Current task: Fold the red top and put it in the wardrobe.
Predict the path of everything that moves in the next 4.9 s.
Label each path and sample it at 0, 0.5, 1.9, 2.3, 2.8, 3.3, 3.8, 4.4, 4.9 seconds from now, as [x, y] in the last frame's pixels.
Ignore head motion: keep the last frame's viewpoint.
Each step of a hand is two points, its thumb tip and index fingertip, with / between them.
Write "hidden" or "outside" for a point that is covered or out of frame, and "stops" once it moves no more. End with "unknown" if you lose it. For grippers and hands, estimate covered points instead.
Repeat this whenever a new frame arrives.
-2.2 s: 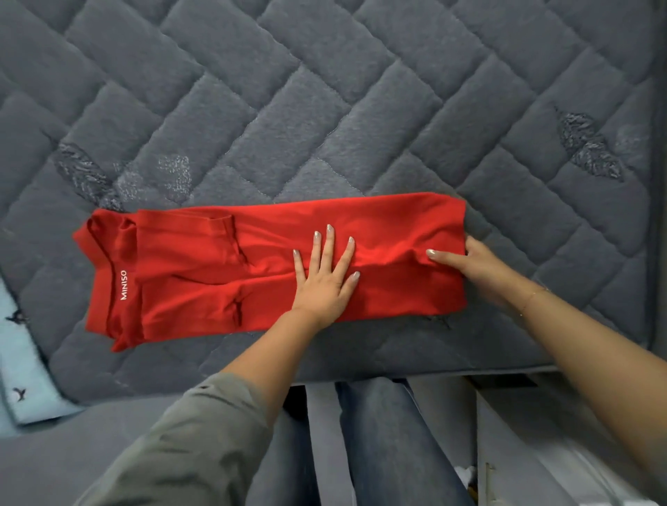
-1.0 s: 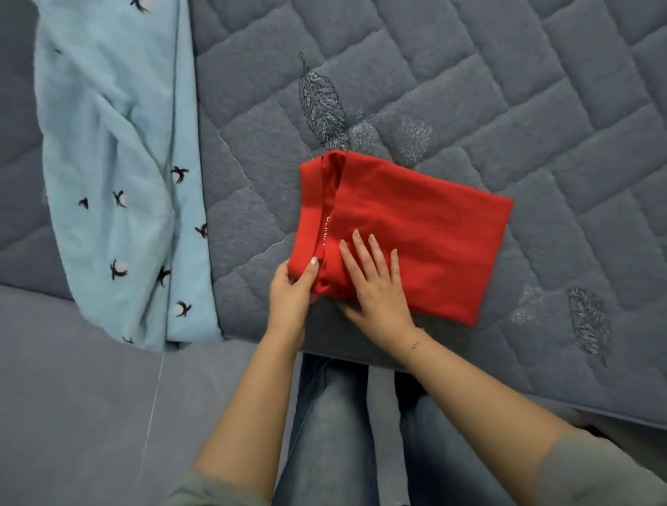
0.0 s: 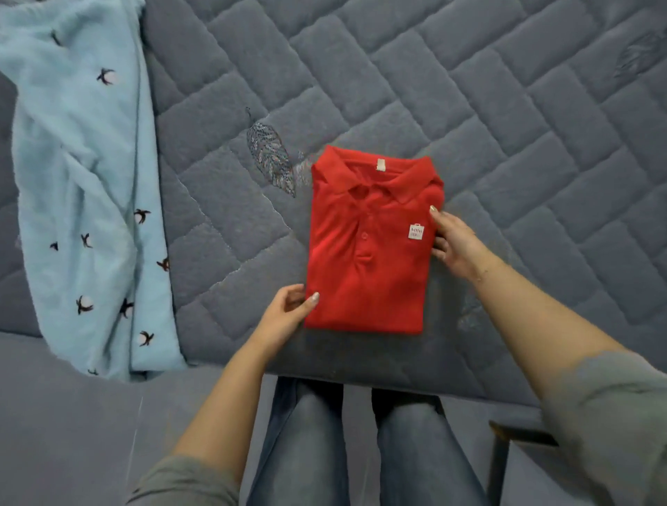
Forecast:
red polo shirt: [372, 245] [371, 248] outside hidden hidden hidden hidden hidden hidden
left hand: [316, 293]/[309, 285] [298, 327]/[298, 332] outside/[160, 483] unknown
right hand: [427, 204]/[416, 210] [415, 322]/[417, 334] [367, 436]/[342, 363] unknown

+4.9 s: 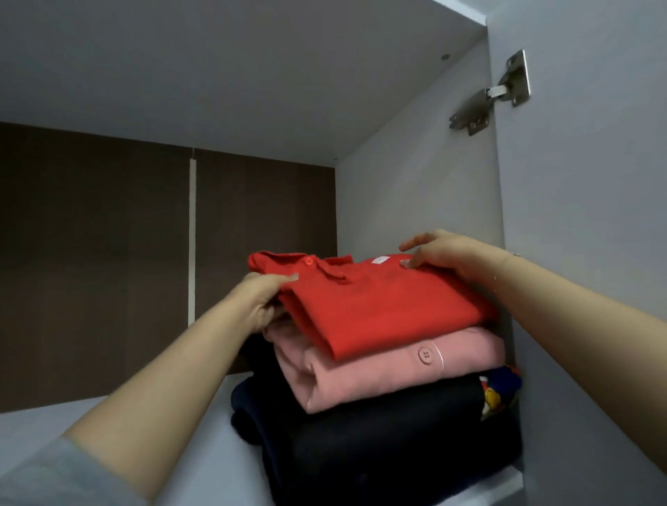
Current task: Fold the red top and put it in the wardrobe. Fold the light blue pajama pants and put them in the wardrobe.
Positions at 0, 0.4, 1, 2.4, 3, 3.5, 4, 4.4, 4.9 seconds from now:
red polo shirt: [380, 300] [369, 319] [357, 345] hidden hidden hidden hidden hidden hidden
left hand: [302, 283]/[300, 281] [329, 313]/[306, 296] [308, 395]/[291, 341] unknown
right hand: [401, 270]/[397, 255] [354, 278]/[350, 282] [461, 392]/[434, 350] unknown

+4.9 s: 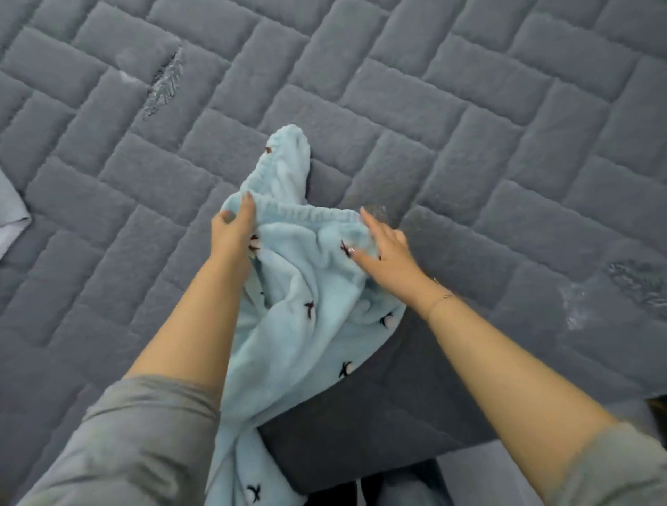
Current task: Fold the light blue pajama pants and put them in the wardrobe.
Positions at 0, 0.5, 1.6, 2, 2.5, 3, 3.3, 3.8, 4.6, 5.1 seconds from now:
light blue pajama pants: [297, 318] [323, 338] [517, 241] [525, 259] [491, 247] [488, 254] [503, 253] [452, 196] [431, 202] [442, 181]
left hand: [253, 192]/[243, 213] [325, 225]/[317, 242] [582, 198]/[572, 192] [492, 381]/[478, 382] [316, 261]/[316, 259] [335, 336]/[328, 325] [333, 272]/[348, 276] [160, 302]/[165, 278] [51, 293]/[61, 291] [140, 339]/[152, 311]
right hand: [349, 246]/[360, 207] [497, 354]/[502, 346] outside [554, 384]/[554, 378] [432, 318]/[436, 290] [436, 385]/[444, 366] [406, 366]/[402, 356] [273, 329]/[270, 321] [214, 240]/[231, 220] [280, 336]/[275, 315]

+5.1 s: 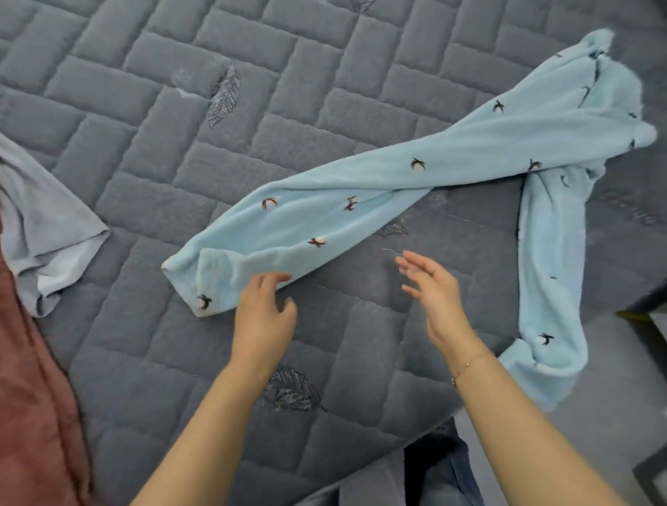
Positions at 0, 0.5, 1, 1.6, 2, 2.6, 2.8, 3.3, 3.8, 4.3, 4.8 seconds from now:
light blue pajama pants: [459, 157] [459, 157] [459, 157] [441, 181] [446, 183] [564, 182] [636, 164] hidden hidden outside outside
left hand: [294, 296]/[295, 272] [572, 296]/[593, 289] [622, 195]/[618, 183] [647, 92]/[587, 100] [572, 97]/[571, 103] outside outside unknown
right hand: [413, 270]/[406, 253] outside outside outside [614, 78]/[607, 80] outside outside unknown

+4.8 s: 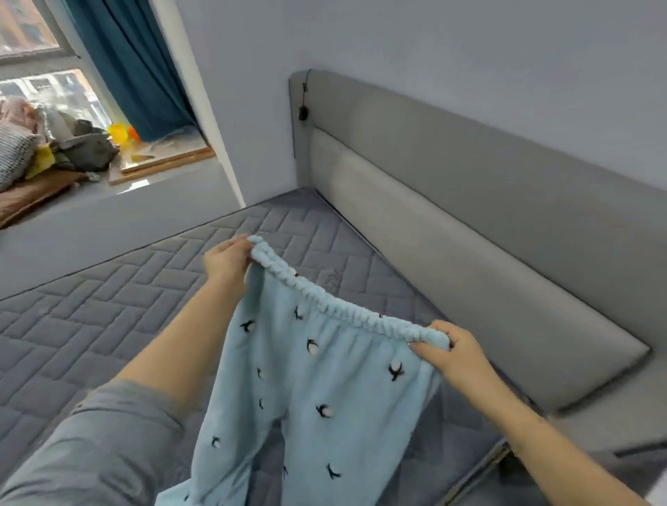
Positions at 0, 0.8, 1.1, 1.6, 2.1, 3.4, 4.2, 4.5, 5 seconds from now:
light blue pajama pants: [302, 402] [355, 396] [355, 396] [330, 406] [336, 402] [338, 413] [314, 422] [314, 420] [330, 414]
left hand: [253, 246]/[250, 239] [292, 407]/[294, 400] [204, 489]/[205, 477] outside outside outside outside outside/[71, 505] outside
right hand: [406, 348]/[430, 358] [353, 417]/[349, 413] [280, 472]/[276, 468] outside outside outside outside outside outside

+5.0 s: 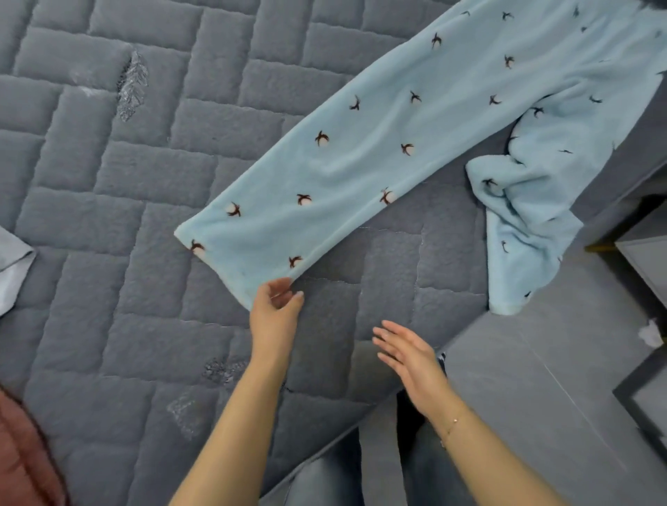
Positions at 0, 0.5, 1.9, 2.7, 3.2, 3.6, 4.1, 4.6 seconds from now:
light blue pajama pants: [485, 115] [485, 115] [472, 125] [463, 137] [479, 138] [451, 141] [459, 149] [460, 140]
left hand: [294, 289]/[286, 278] [486, 266]/[474, 254] [375, 290]/[370, 286] [381, 311]/[385, 321] [374, 293]/[375, 314] [336, 309]/[320, 319] [330, 310]/[324, 316] [371, 344]/[362, 343]
right hand: [378, 334]/[376, 323] [568, 275]/[572, 271] [473, 285]/[471, 284] [420, 321]/[415, 318] [467, 355]/[474, 380] [415, 354]/[414, 353] [415, 373]/[421, 375] [474, 315]/[469, 305]

